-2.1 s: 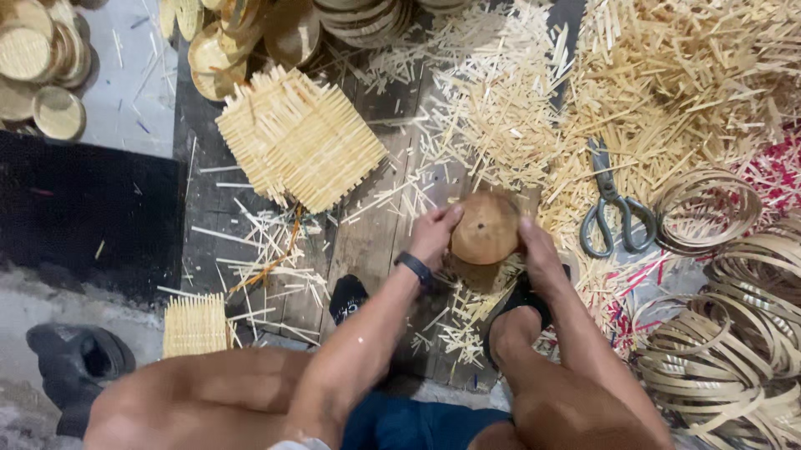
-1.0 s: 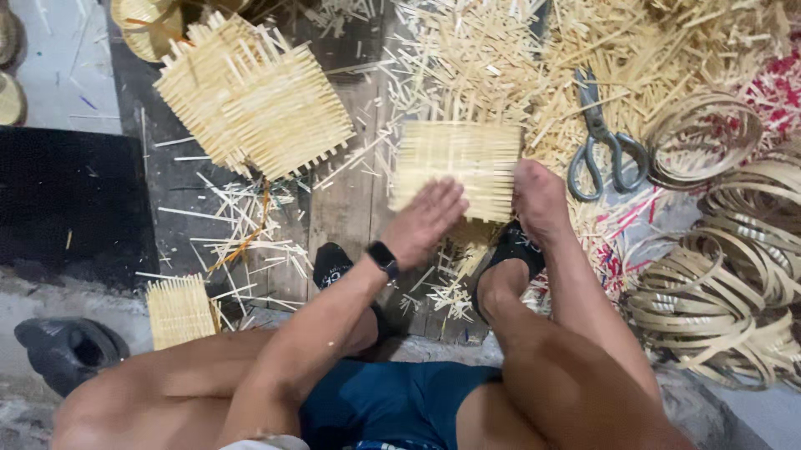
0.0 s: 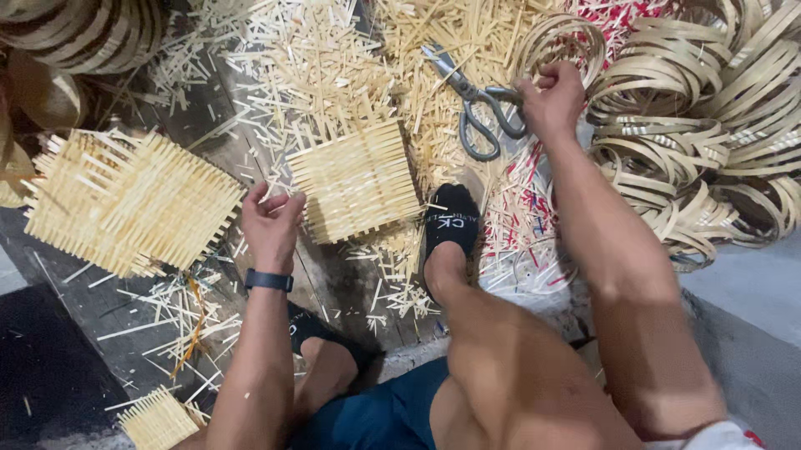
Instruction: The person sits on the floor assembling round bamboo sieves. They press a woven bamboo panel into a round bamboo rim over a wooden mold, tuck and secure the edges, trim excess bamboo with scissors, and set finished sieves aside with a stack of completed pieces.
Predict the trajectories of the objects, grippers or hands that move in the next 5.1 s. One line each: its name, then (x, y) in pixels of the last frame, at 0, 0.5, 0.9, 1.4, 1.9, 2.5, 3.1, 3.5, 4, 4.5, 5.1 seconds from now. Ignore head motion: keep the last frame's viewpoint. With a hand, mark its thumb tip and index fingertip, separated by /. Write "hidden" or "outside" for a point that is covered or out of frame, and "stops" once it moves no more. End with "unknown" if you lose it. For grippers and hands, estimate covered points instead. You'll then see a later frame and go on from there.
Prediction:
bamboo rim ring: (557, 60) (560, 77) (530, 185) (426, 332) (306, 221) (338, 213) (353, 172) (351, 171) (354, 174) (355, 180) (356, 181)
left hand: (300, 199)/(267, 187) (283, 190)/(240, 172) (452, 216)/(462, 184) (289, 193)/(343, 266) (188, 197)/(237, 199) (265, 173)/(282, 192) (317, 181)/(307, 175) (312, 178)/(306, 173) (318, 179)/(310, 177) (342, 143)/(334, 135) (348, 128)/(340, 145)
right hand: (515, 76)/(538, 67) (591, 93)/(606, 95) (499, 243)/(552, 206) (364, 289)/(356, 281) (377, 160)/(356, 192) (376, 166)/(376, 185) (387, 156)/(393, 149) (385, 154)/(389, 146) (386, 157)/(390, 154) (383, 172)/(393, 189) (385, 165)/(389, 171)

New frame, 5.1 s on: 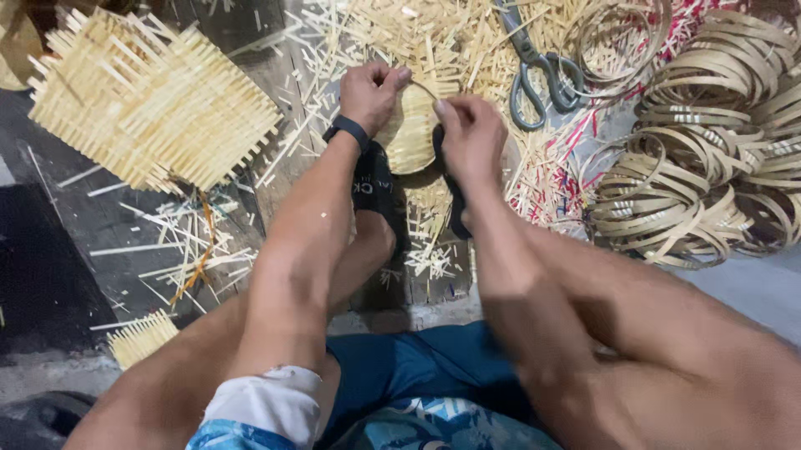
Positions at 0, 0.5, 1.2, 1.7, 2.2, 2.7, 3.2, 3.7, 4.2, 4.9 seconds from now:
round wooden mold: hidden hidden (392, 119) (402, 115) (405, 115) (398, 113) (407, 115) (400, 112) (397, 117) (395, 117)
bamboo rim ring: (405, 126) (409, 128) (390, 121) (400, 114) (402, 113) (395, 109) (405, 113) (397, 112) stops
large metal scissors: (533, 65) (533, 65) (525, 55) (521, 92) (482, 108) (483, 96) (470, 95) (477, 95) (477, 92) (476, 99)
left hand: (409, 67)/(395, 85) (407, 65)/(397, 80) (410, 146)/(376, 113) (421, 141)/(422, 91) (425, 141)/(404, 96) (419, 138)/(396, 99) (403, 148)/(405, 103) (399, 160)/(409, 113) (418, 144)/(390, 94) (402, 149)/(404, 102)
right hand: (439, 114)/(440, 122) (445, 76)/(451, 82) (522, 99)/(541, 64) (517, 142)/(529, 121) (498, 123)/(516, 107) (491, 115)/(513, 91) (491, 115)/(510, 94) (491, 104)/(510, 90) (490, 115)/(520, 90) (486, 116)/(508, 91)

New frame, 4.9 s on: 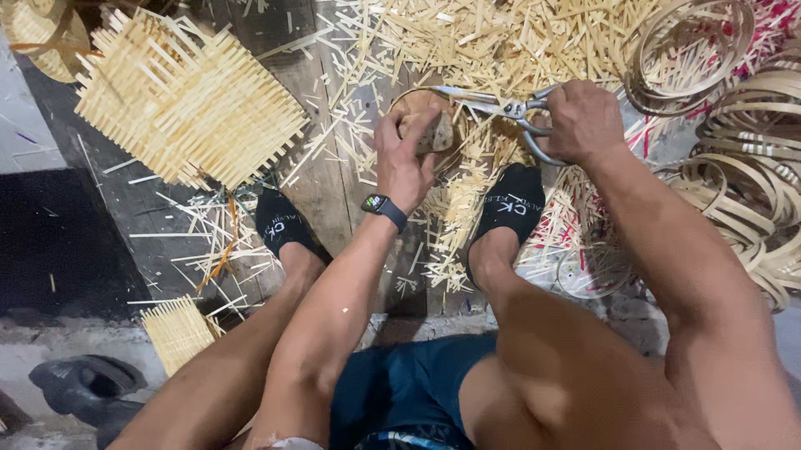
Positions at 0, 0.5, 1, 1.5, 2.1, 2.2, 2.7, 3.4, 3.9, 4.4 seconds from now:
round wooden mold: (425, 125) (434, 129) (434, 129) (450, 151) (439, 139) (440, 137) (466, 139) (470, 131) (480, 132) (428, 138)
bamboo rim ring: (425, 125) (434, 130) (432, 128) (452, 144) (439, 141) (440, 140) (457, 137) (423, 115) hidden hidden
large metal scissors: (514, 111) (509, 104) (550, 104) (582, 79) stops
left hand: (430, 158)/(436, 111) (445, 166)/(463, 127) (429, 116)/(398, 80) (442, 111)/(444, 100) (415, 157)/(423, 158) (414, 155)/(423, 156) (441, 125)/(439, 109) (411, 69)/(422, 72) outside (410, 117)/(396, 102)
right hand: (525, 127)/(554, 101) (521, 131)/(561, 103) (549, 132)/(574, 130) (479, 137)/(482, 132) (473, 150)/(474, 158) (473, 150)/(474, 156) (455, 152)/(468, 138) (476, 137)/(474, 126) (498, 136)/(485, 125) (466, 126)/(459, 124)

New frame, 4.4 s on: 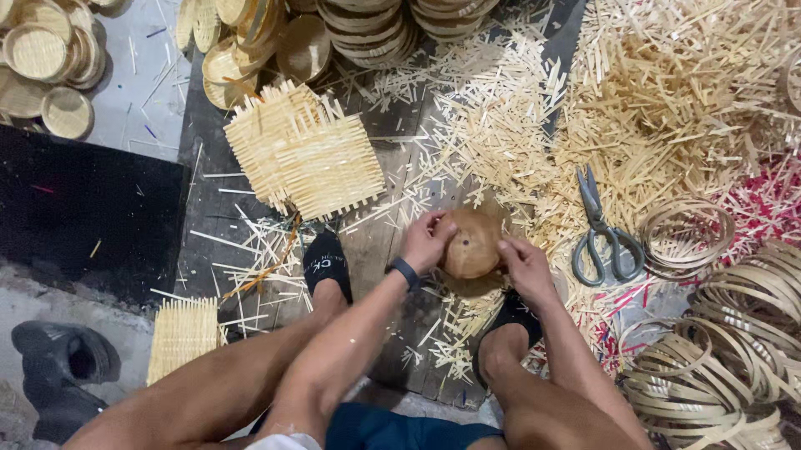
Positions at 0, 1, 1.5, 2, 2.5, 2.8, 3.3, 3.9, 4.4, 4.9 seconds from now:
woven bamboo panel: (325, 166) (342, 147) (390, 147) (470, 233) (471, 241) (472, 261) stops
bamboo rim ring: hidden hidden hidden hidden hidden hidden (677, 291) (594, 389) (543, 331) (503, 285)
left hand: (460, 224)/(451, 209) (359, 180)/(347, 166) (395, 192)/(401, 180) (437, 235)/(428, 217) (424, 239)/(415, 221) (389, 225)/(374, 205) (499, 267)/(504, 249) (563, 304)/(583, 304) (484, 217)/(498, 279) (455, 190)/(468, 231)
right hand: (502, 245)/(495, 242) (525, 240)/(515, 239) (535, 245)/(514, 241) (497, 250)/(507, 253) (516, 251)/(526, 245) (649, 264)/(669, 255) (701, 285)/(705, 289) (618, 392)/(644, 357) (482, 311)/(501, 287) (468, 268)/(489, 243)

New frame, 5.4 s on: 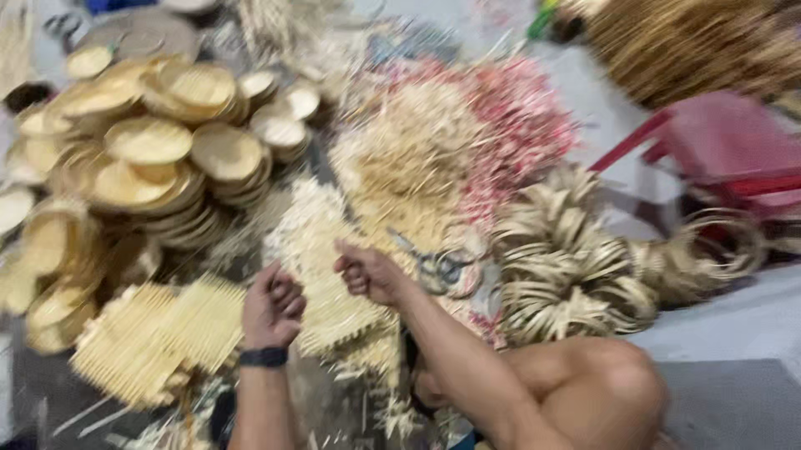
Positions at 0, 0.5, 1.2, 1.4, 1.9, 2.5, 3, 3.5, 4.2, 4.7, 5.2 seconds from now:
bamboo rim ring: (319, 294) (328, 276) (332, 310) (333, 310) (334, 307) (335, 308) (338, 308) (340, 308) (338, 307) (340, 310) (340, 300)
left hand: (273, 263)/(277, 282) (288, 258)/(290, 273) (302, 315)/(296, 306) (302, 319)/(297, 308) (306, 314)/(299, 311) (306, 313)/(302, 313) (308, 298)/(305, 299) (327, 273)/(326, 274) (328, 270)/(327, 273) (333, 273)/(329, 271) (344, 341)/(349, 336)
right hand: (341, 243)/(344, 268) (348, 242)/(345, 262) (356, 294)/(358, 289) (357, 294)/(359, 289) (357, 289)/(361, 285) (353, 290)/(361, 287) (356, 285)/(363, 288) (337, 329)/(347, 341) (351, 308)/(356, 317) (354, 283)/(359, 282) (428, 283)/(427, 277)

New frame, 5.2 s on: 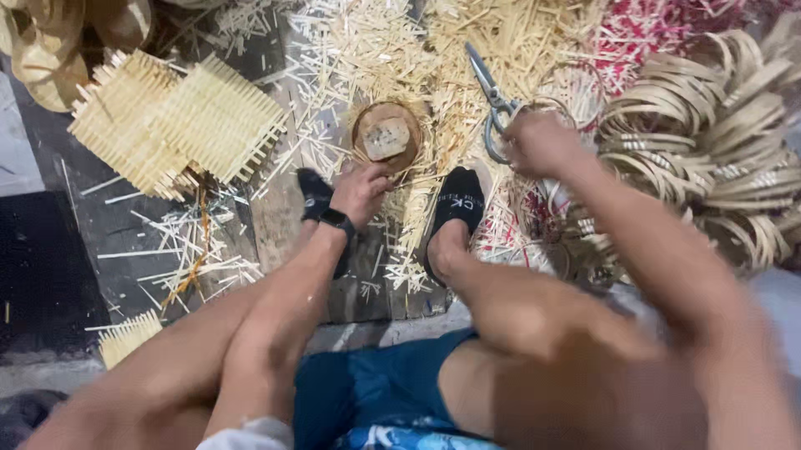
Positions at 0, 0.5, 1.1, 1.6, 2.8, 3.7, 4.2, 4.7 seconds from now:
round wooden mold: (386, 136) (391, 136) (391, 139) (394, 137) (400, 141) (401, 140) (392, 138) (390, 146)
large metal scissors: (497, 106) (497, 111) (480, 126) (474, 155) (469, 131) stops
left hand: (381, 189)/(387, 186) (409, 153)/(395, 118) (391, 172)/(397, 129) (401, 165)/(385, 119) (396, 167)/(392, 121) (423, 170)/(406, 124) (419, 161)/(413, 126) (413, 164)/(384, 121)
right hand: (505, 150)/(506, 140) (508, 155)/(528, 126) (459, 156)/(469, 162) (464, 180)/(488, 181) (483, 152)/(504, 137) (487, 151)/(499, 137) (479, 153)/(506, 130) (478, 158)/(503, 139)

